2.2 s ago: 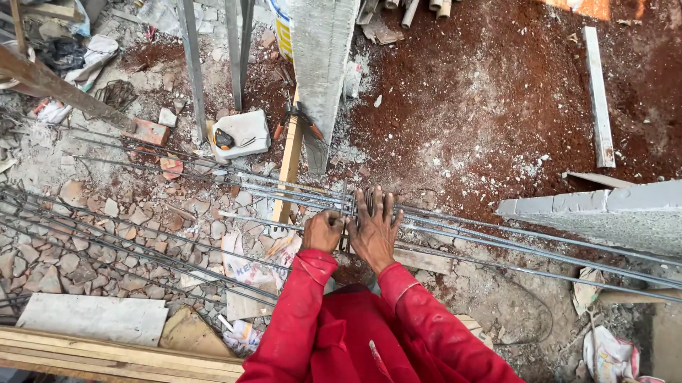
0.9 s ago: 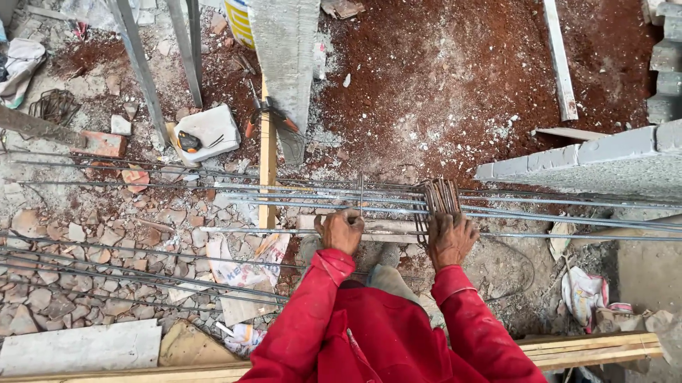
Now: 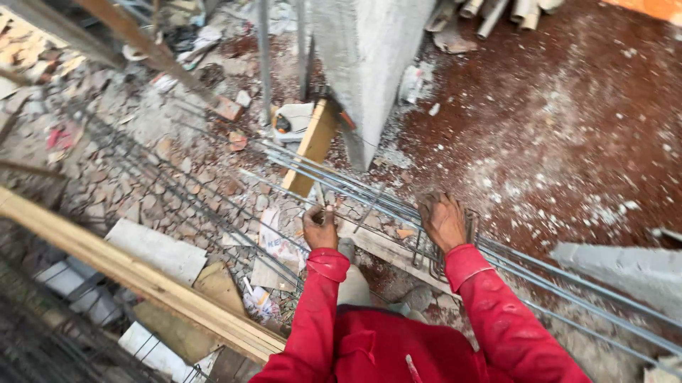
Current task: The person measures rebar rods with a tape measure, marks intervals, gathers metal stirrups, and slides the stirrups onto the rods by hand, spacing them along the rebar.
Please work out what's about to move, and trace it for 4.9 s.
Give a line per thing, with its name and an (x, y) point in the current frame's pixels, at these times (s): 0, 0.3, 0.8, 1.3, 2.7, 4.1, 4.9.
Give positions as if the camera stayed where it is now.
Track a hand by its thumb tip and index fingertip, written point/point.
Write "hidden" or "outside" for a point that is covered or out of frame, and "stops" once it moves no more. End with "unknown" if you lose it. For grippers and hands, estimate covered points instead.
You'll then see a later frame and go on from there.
bundle of rusty metal stirrups: (448, 243) (457, 244) (450, 228) (449, 235) (449, 229) (566, 297) (590, 292)
rectangular metal stirrup: (368, 211) (368, 211) (368, 211) (380, 201) (368, 222) stops
rectangular metal stirrup: hidden hidden hidden hidden hidden (565, 291) outside
left hand: (331, 210)/(321, 206) (335, 207)/(327, 204) (324, 206)/(318, 205) (369, 212)/(369, 205) (401, 240)/(400, 234) (499, 282)/(501, 280) (562, 312)/(555, 308)
right hand: (423, 206)/(423, 196) (415, 209)/(412, 204) (407, 195)/(402, 185) (402, 198)/(400, 194) (434, 234)/(464, 216) (558, 301)/(574, 303) (579, 299)/(592, 283)

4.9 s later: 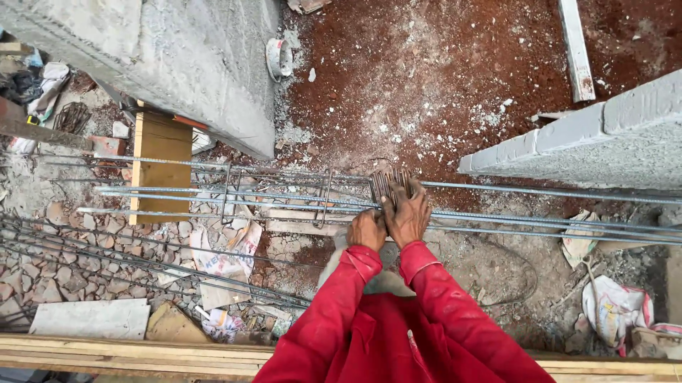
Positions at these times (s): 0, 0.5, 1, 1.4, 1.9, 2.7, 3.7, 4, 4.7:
bundle of rusty metal stirrups: (392, 191) (449, 227) (556, 226) (519, 210) (484, 204) (516, 210) (503, 205) (503, 202) (534, 207)
rectangular metal stirrup: hidden (452, 258) (542, 259) (522, 243) (499, 254) stops
rectangular metal stirrup: hidden hidden hidden hidden hidden (612, 227) (584, 227) (613, 222) (595, 254)
left hand: (380, 216)/(380, 215) (408, 251)/(406, 248) (467, 254)/(462, 252) (436, 244)/(435, 243) (466, 226)/(465, 219) (507, 222)/(500, 221) (438, 223)/(438, 222) (464, 221)/(463, 218) (517, 213)/(510, 209)
right hand: (384, 201)/(393, 183) (439, 233)/(446, 218) (546, 230)/(560, 216) (506, 227)/(534, 198) (474, 214)/(499, 189) (520, 219)/(531, 202) (491, 222)/(519, 191) (490, 217)/(516, 190) (522, 221)/(548, 199)

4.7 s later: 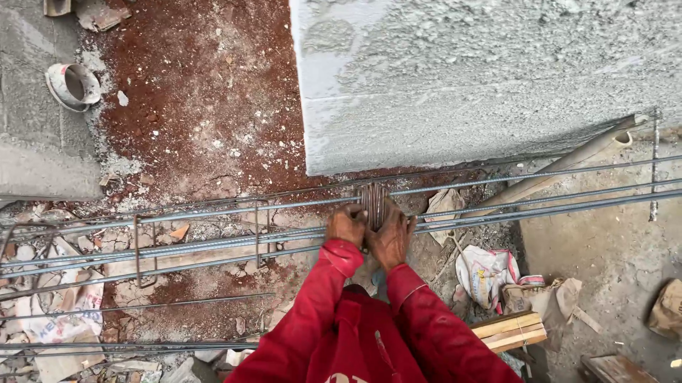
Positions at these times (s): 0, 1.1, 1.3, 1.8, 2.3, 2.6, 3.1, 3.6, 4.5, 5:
bundle of rusty metal stirrups: (374, 206) (358, 207) (354, 211) (413, 221) (399, 217) (399, 220) (420, 224) (449, 271) (454, 338) (528, 311)
rectangular metal stirrup: hidden (341, 215) (330, 218) (311, 223) (287, 243) stops
rectangular metal stirrup: hidden hidden hidden hidden hidden (369, 220) (364, 227) (325, 274) (413, 321) (406, 321)
left hand: (362, 213)/(359, 209) (334, 214)/(336, 214) (326, 218)/(327, 216) (308, 225)/(306, 226) (382, 218)/(379, 216) (378, 217)/(376, 219) (370, 222)/(370, 225) (319, 282)/(321, 283) (421, 350)/(418, 343) (430, 348)/(422, 336)
right hand: (362, 220)/(388, 198) (345, 215)/(372, 182) (346, 219)/(368, 190) (406, 231)/(428, 208) (391, 224)/(410, 194) (389, 225)/(407, 193) (415, 228)/(436, 199) (447, 279)/(468, 249) (452, 350)/(463, 312) (525, 319)/(544, 287)

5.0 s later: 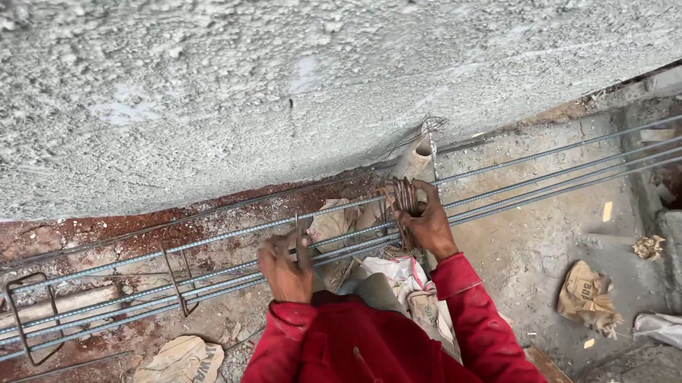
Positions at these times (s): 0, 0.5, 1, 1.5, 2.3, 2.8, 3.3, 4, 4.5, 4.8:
bundle of rusty metal stirrups: (402, 206) (407, 186) (395, 172) (391, 163) (381, 190) (378, 184) (380, 187) (420, 171) (413, 169) (409, 167)
long steel rebar rods: (341, 236) (341, 236) (341, 236) (341, 236) (350, 182) (343, 179) (343, 178) (341, 176) (356, 178) (354, 176)
rectangular metal stirrup: (298, 238) (264, 166) stops
orange rusty metal stirrup: hidden (405, 160) (385, 141) (346, 115) (361, 149) stops
left hand: (306, 242)/(299, 232) (388, 189)/(386, 184) (378, 177)/(373, 168) (371, 181)/(368, 171) (295, 176)/(308, 152) (284, 176)/(298, 148) (288, 176)/(302, 148) (283, 181)/(298, 151) (273, 193)/(284, 163) (261, 188)/(275, 158)
right hand: (398, 213)/(415, 183) (399, 183)/(414, 152) (398, 178)/(401, 143) (395, 160)/(399, 126) (379, 177)/(382, 144) (374, 172)/(374, 136) (377, 175)/(378, 142) (421, 161)/(423, 127) (419, 166)/(419, 138) (413, 161)/(417, 133)

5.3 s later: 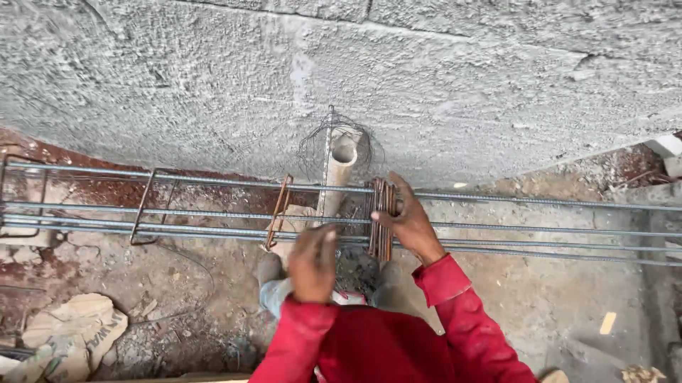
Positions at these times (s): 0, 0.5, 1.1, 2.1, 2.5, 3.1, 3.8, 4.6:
bundle of rusty metal stirrups: (382, 218) (381, 220) (381, 221) (415, 224) (452, 241) (399, 244) (448, 259) (498, 265)
rectangular metal stirrup: hidden (384, 217) (384, 222) (389, 226) (426, 260) (401, 328) stops
rectangular metal stirrup: hidden hidden hidden hidden hidden (419, 259) (422, 277) outside
left hand: (328, 243)/(329, 233) (364, 223)/(364, 221) (352, 220)/(353, 221) (350, 225)/(347, 223) (335, 229)/(333, 228) (385, 252)/(380, 247) (398, 276)/(390, 271) (399, 266)/(395, 255)
right hand: (376, 216)/(393, 176) (372, 216)/(388, 177) (368, 215)/(387, 183) (404, 216)/(418, 190) (443, 231)/(461, 206) (391, 235)/(402, 207) (446, 254)/(450, 225) (492, 254)/(502, 230)

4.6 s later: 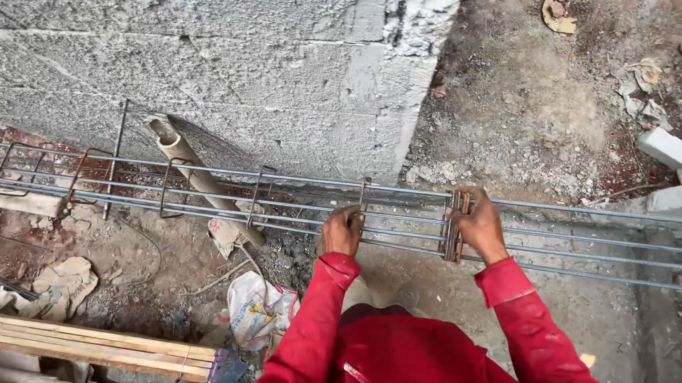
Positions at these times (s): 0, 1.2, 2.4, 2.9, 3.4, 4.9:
bundle of rusty metal stirrups: (455, 224) (474, 262) (445, 269) (537, 314) (531, 340) outside
rectangular metal stirrup: (361, 206) (409, 250) (378, 301) (378, 301) (378, 301) hidden
rectangular metal stirrup: hidden hidden (441, 276) (444, 280) (426, 300) (315, 294)
left hand: (356, 217)/(355, 207) (393, 254)/(391, 252) (433, 281)/(428, 274) (432, 296)/(424, 295) (441, 323)/(434, 316) (402, 322)/(392, 314)
right hand: (449, 212)/(463, 190) (469, 253)/(477, 227) (436, 258)/(456, 237) (529, 292)/(541, 270) (531, 331)/(547, 302) (541, 379)/(549, 381)

